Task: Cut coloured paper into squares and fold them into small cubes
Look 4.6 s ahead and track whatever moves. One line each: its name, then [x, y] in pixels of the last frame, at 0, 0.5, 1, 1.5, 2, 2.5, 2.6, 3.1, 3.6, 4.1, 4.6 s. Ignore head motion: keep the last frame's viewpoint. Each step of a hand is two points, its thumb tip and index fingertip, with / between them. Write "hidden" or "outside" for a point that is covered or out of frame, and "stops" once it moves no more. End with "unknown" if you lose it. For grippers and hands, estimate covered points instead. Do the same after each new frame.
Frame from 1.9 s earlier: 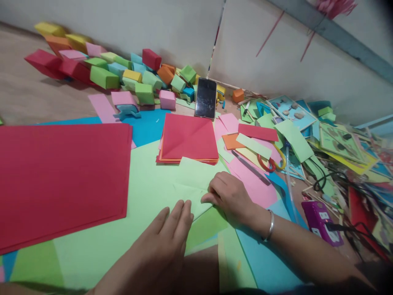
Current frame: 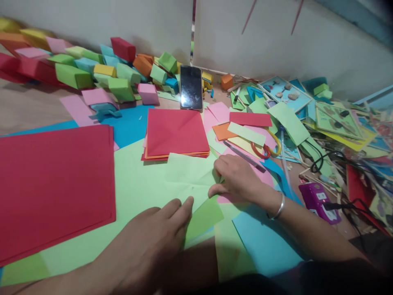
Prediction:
left hand: [166, 225]/[189, 205] [184, 229]/[190, 218] [177, 219]/[189, 219] [171, 217]/[184, 205] [172, 232]/[192, 215] [173, 244]/[193, 217] [175, 245]/[192, 218] [185, 245]/[196, 219] [186, 238]/[190, 222] [184, 232]/[192, 220] [182, 239]/[199, 215]
right hand: [202, 196]/[218, 176] [212, 189]/[225, 178] [226, 159]/[214, 158] [212, 191]/[217, 194] [211, 201]/[215, 202] [192, 195]/[205, 189] [191, 196]/[205, 189] [190, 193]/[203, 187] [189, 193]/[206, 184] [202, 184]/[216, 181] [207, 184]/[214, 185]

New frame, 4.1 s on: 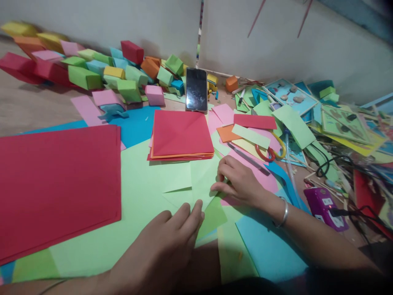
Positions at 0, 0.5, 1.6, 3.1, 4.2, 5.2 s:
left hand: [187, 234]/[196, 222] [185, 241]/[202, 217] [171, 245]/[202, 229] [176, 201]/[189, 208] [183, 202]/[182, 204] [181, 213]/[184, 202]
right hand: [207, 185]/[220, 183] [211, 186]/[219, 187] [207, 191]/[218, 185] [217, 169]/[204, 165] [215, 208]/[210, 204] [201, 189]/[214, 189]

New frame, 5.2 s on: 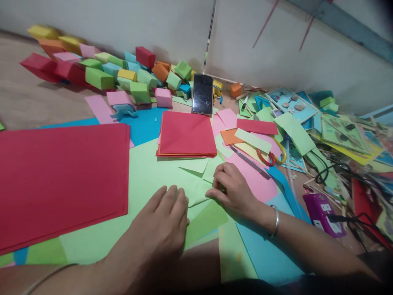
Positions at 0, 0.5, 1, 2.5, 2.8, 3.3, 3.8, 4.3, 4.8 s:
light green paper square: [196, 183] [196, 183] [197, 182] [201, 182] [201, 181] [205, 178] [206, 177] [201, 179] [204, 177]
left hand: [184, 210]/[187, 201] [181, 216]/[189, 208] [190, 212]/[189, 213] [193, 223]/[201, 202] [180, 226]/[189, 216] [191, 201]/[189, 206] [195, 198]/[190, 200] [190, 194]/[190, 199] [191, 179]/[185, 187]
right hand: [204, 189]/[216, 190] [205, 182]/[214, 188] [206, 182]/[213, 187] [218, 204]/[212, 191] [220, 204]/[213, 192] [222, 196]/[217, 202] [217, 192]/[215, 194] [216, 192]/[217, 200] [213, 177]/[216, 183]

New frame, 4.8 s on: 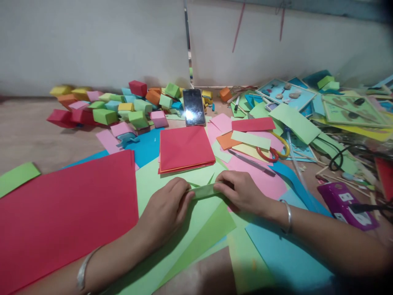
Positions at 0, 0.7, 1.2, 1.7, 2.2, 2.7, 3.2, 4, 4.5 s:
light green paper square: [204, 186] [201, 188] [206, 183] [205, 179] [204, 181] [204, 181] [204, 182] [204, 191] [194, 152]
left hand: [191, 190]/[188, 199] [193, 193]/[189, 186] [194, 192]/[194, 181] [197, 189]/[192, 179] [197, 190]/[193, 183] [198, 192]/[194, 186] [201, 188]/[198, 187] [193, 191]/[194, 185] [192, 167]/[202, 145]
right hand: [214, 184]/[218, 189] [212, 186]/[216, 186] [216, 182]/[219, 164] [218, 181]/[217, 173] [216, 183]/[217, 175] [215, 185]/[215, 178] [216, 185]/[217, 182] [219, 193]/[208, 188] [219, 167]/[214, 157]

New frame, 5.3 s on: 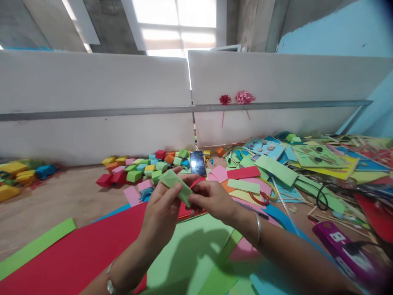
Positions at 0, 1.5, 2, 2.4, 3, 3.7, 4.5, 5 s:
light green paper square: [177, 186] [191, 193] [204, 201] [201, 200] [201, 202] [210, 198] [209, 193] [208, 197]
left hand: [185, 182]/[185, 172] [205, 197]/[200, 190] [212, 205]/[214, 213] [208, 205]/[211, 213] [201, 207]/[209, 201] [207, 212]/[210, 217] [204, 203]/[202, 208] [203, 202]/[205, 202]
right hand: [181, 199]/[189, 202] [203, 195]/[197, 195] [203, 202]/[209, 203] [205, 197]/[206, 199] [203, 200]/[202, 203] [217, 191]/[226, 198] [211, 190]/[218, 190] [209, 198]/[218, 204]

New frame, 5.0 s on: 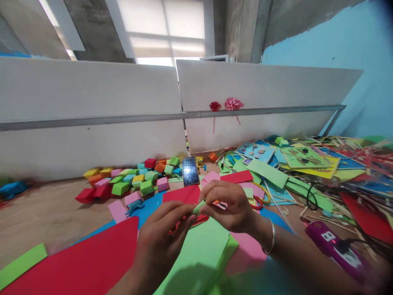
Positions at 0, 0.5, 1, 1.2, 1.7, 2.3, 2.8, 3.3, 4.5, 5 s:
light green paper square: [199, 207] [198, 207] [197, 206] [196, 210] [193, 207] [188, 220] [188, 220] [198, 228] [186, 185] [189, 195]
left hand: [194, 213]/[196, 213] [190, 213]/[195, 212] [190, 210]/[193, 208] [192, 212]/[192, 213] [188, 212]/[191, 215] [185, 211]/[185, 218] [184, 212]/[184, 217] [190, 210]/[189, 212] [189, 202]/[184, 197] [196, 203]/[196, 207]
right hand: [199, 209]/[209, 214] [195, 208]/[203, 211] [194, 209]/[202, 212] [194, 213]/[203, 220] [193, 212]/[199, 212] [189, 218]/[193, 210] [189, 215]/[193, 217] [193, 209]/[191, 214] [195, 198]/[196, 197] [210, 188]/[201, 189]

